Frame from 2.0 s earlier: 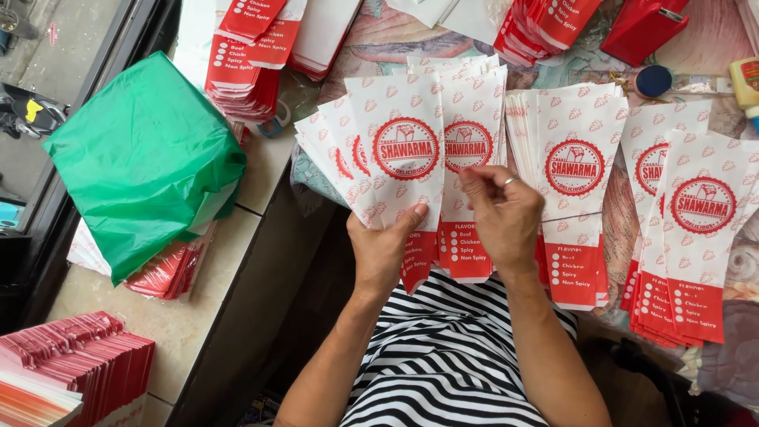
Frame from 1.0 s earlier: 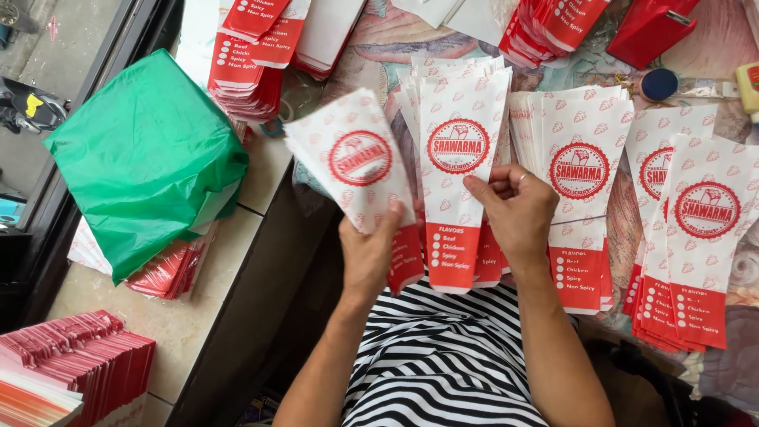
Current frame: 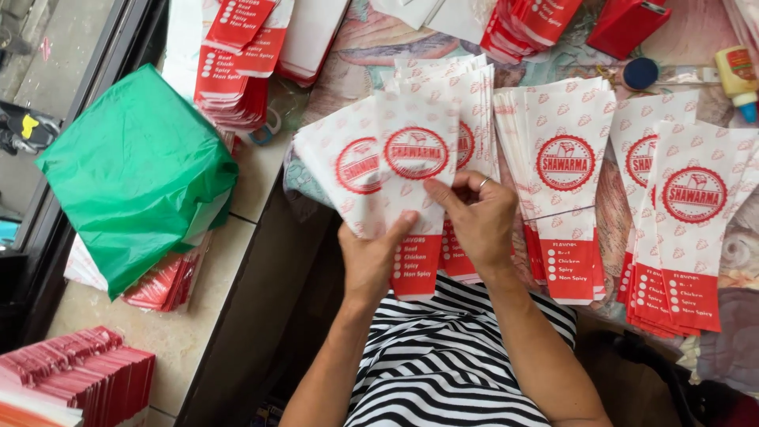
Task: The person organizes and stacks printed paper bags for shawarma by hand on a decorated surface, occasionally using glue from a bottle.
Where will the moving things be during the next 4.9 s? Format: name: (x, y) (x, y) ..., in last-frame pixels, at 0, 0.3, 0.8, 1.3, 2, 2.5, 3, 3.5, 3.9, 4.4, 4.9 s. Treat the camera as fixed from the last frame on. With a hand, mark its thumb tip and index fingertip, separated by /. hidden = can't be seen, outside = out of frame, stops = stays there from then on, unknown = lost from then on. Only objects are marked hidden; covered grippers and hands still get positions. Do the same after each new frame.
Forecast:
small stack of shawarma bags: (379, 190) (356, 180) (528, 181) outside (657, 207) (577, 183) (589, 200) stops
thick bundle of shawarma bags: (563, 190) (563, 190) (563, 190) (561, 187) (564, 162) (403, 140) (447, 168) (443, 165) (444, 166) (445, 165) (454, 165)
thin rubber band: (562, 212) (562, 212) (562, 212) (562, 212) (487, 185) (423, 161) (462, 194) (468, 225) (436, 415) hidden hidden
left hand: (417, 208)/(392, 188) (379, 191)/(364, 174) (503, 218)/(513, 210) (567, 213)/(533, 206) (584, 185)/(561, 182) (404, 151)/(383, 131) (449, 175)/(412, 151) (436, 177)/(415, 166) (431, 175)/(403, 157) (442, 172)/(414, 161) (448, 173)/(434, 132)
right hand: (423, 181)/(441, 188) (456, 177)/(489, 153) (493, 239)/(495, 225) (723, 260)/(740, 254) (623, 237)/(632, 223) (571, 217)/(618, 188) (482, 197)/(476, 180) (462, 232)/(466, 239) (481, 405)/(454, 399) (463, 196)/(497, 177) (480, 217)/(489, 190)

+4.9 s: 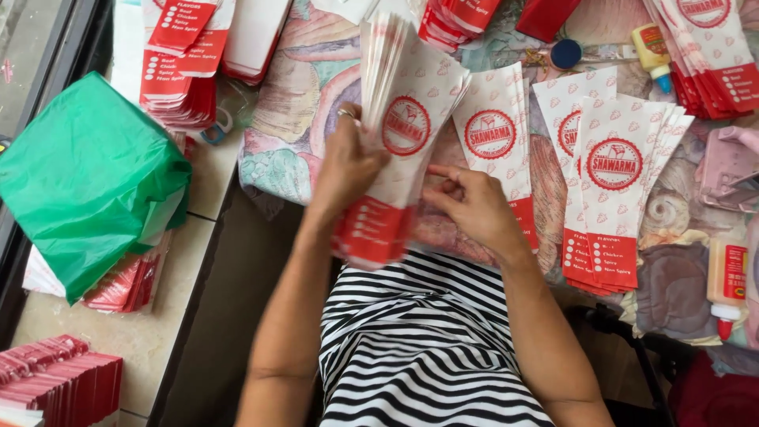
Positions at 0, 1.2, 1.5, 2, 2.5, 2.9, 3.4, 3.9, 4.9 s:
thick bundle of shawarma bags: (394, 148) (426, 68) (413, 94) (428, 92) (434, 129) (429, 123) (446, 119) (442, 93) (364, 209)
left hand: (387, 156)/(371, 118) (390, 131)/(260, 90) (412, 143)/(332, 77) (426, 153)/(367, 91) (427, 178)/(361, 79) (417, 179)/(361, 85) (416, 161)/(392, 108) (420, 140)/(402, 116) (346, 210)/(354, 216)
right hand: (422, 196)/(431, 170) (411, 137)/(425, 125) (397, 166)/(424, 118) (401, 159)/(410, 129) (385, 169)/(406, 145) (385, 173)/(402, 143) (388, 176)/(401, 141) (434, 157)/(443, 135) (473, 182)/(475, 136)

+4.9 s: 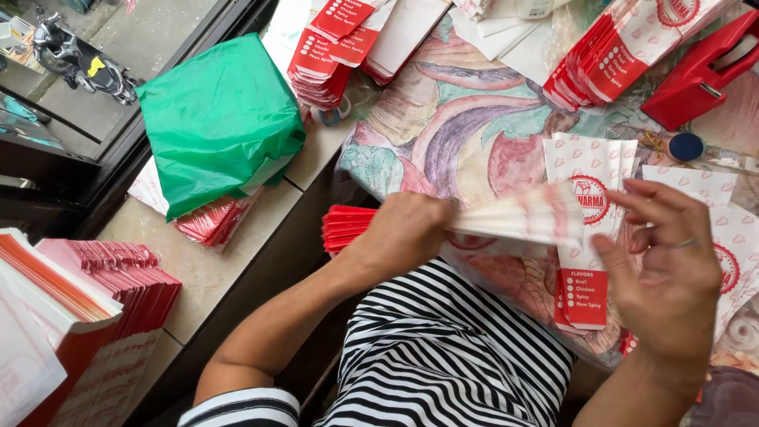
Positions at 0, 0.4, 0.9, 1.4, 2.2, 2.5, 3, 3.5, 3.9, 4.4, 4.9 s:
thick bundle of shawarma bags: (457, 225) (431, 210) (442, 203) (467, 209) (481, 237) (484, 237) (479, 242) (486, 208) (432, 173) (467, 189) (440, 177)
thin rubber band: hidden (565, 232) (559, 265) hidden hidden hidden hidden hidden hidden (497, 189) (451, 216)
left hand: (439, 220)/(445, 228) (438, 220)/(428, 212) (446, 211)/(437, 201) (466, 222)/(446, 216) (466, 243)/(506, 205) (446, 232)/(482, 228) (449, 230)/(460, 249) (442, 218)/(443, 221) (429, 193)/(390, 196) (464, 203)/(416, 196) (441, 182)/(398, 183)
right hand: (587, 236)/(608, 194) (570, 245)/(590, 210) (561, 273)/(559, 240) (566, 235)/(625, 209) (523, 251)/(507, 198) (539, 244)/(542, 181) (551, 249)/(569, 185) (565, 253)/(602, 169) (586, 253)/(602, 238) (506, 189)/(510, 177) (487, 242)/(499, 235)

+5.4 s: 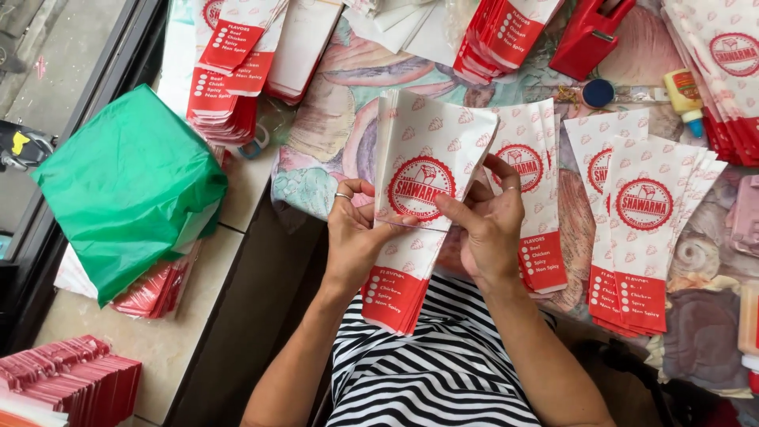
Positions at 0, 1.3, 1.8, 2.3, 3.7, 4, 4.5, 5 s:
thick bundle of shawarma bags: (415, 211) (465, 106) (442, 107) hidden hidden hidden hidden hidden
few loose shawarma bags: (241, 33) (241, 33) (241, 33) (241, 33) (239, 48) (267, 21) (292, 27) (328, 43)
tall stack of shawarma bags: (219, 97) (219, 97) (219, 97) (219, 97) (224, 108) (225, 74) (208, 70) (224, 66)
thin rubber band: (413, 227) (463, 111) (440, 113) hidden hidden hidden hidden hidden
left hand: (420, 221)/(377, 190) (413, 186)/(408, 155) (419, 212)/(415, 166) (341, 172)/(337, 152) (226, 78)/(207, 76) (227, 87)/(205, 75) (210, 74)/(197, 69) (218, 80)/(197, 70)
right hand: (438, 196)/(485, 154) (461, 136)/(483, 103) (444, 136)/(468, 105) unknown

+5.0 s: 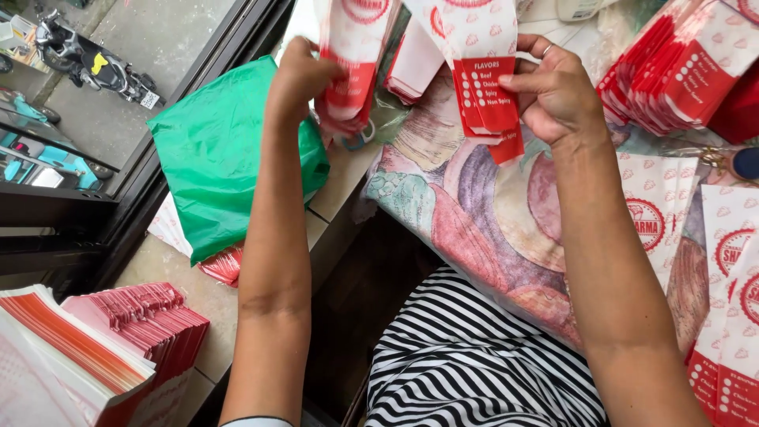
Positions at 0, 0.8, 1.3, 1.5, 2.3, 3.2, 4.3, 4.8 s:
few loose shawarma bags: (477, 53) (566, 219) (585, 259) (591, 263) (611, 268) (588, 263) (594, 267) (591, 271)
tall stack of shawarma bags: (353, 53) (355, 73) stops
left hand: (342, 66)/(322, 50) (554, 250)/(532, 209) (552, 270)/(530, 232) (558, 279)/(536, 242) (553, 256)/(542, 237) (516, 270)/(505, 227) (549, 257)/(538, 260) (556, 249)/(534, 229)
right hand: (503, 83)/(510, 43) (553, 245)/(573, 225) (573, 272)/(580, 277) (586, 265)/(602, 255) (619, 272)/(638, 254) (592, 270)/(624, 251) (589, 268)/(600, 257) (654, 263)/(678, 258)

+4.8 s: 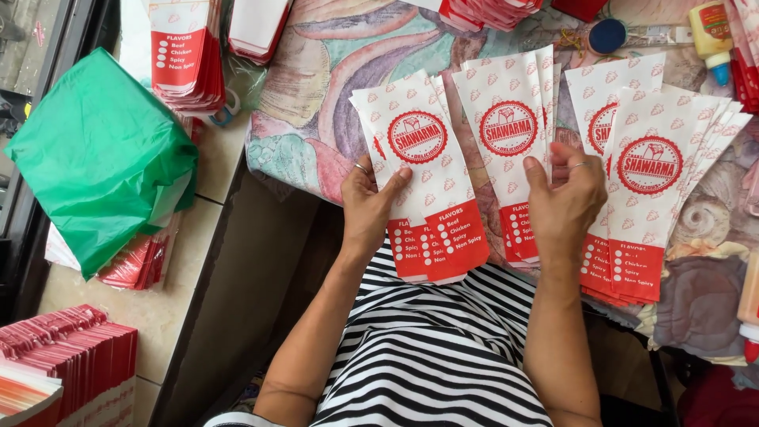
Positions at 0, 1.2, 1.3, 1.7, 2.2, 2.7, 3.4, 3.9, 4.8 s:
small stack of shawarma bags: (512, 154) (512, 154) (512, 154) (512, 154) (512, 154) (516, 163) (494, 162) (469, 169) (324, 82)
few loose shawarma bags: (421, 176) (422, 158) (423, 158) (417, 153) (437, 160) (428, 173) (434, 171) (435, 168) (317, 85)
left hand: (414, 168)/(399, 154) (421, 156)/(375, 106) (424, 158)/(375, 105) (415, 157)/(362, 103) (405, 158)/(384, 128) (410, 167)/(387, 129) (423, 163)/(406, 131) (430, 152)/(439, 138) (334, 83)/(284, 26)
right hand: (528, 159)/(548, 148) (434, 196)/(463, 156) (429, 202)/(460, 155) (486, 187)/(488, 151) (454, 190)/(475, 159) (504, 183)/(558, 154) (469, 186)/(513, 154) (464, 179)/(488, 156) (489, 188)/(495, 166)

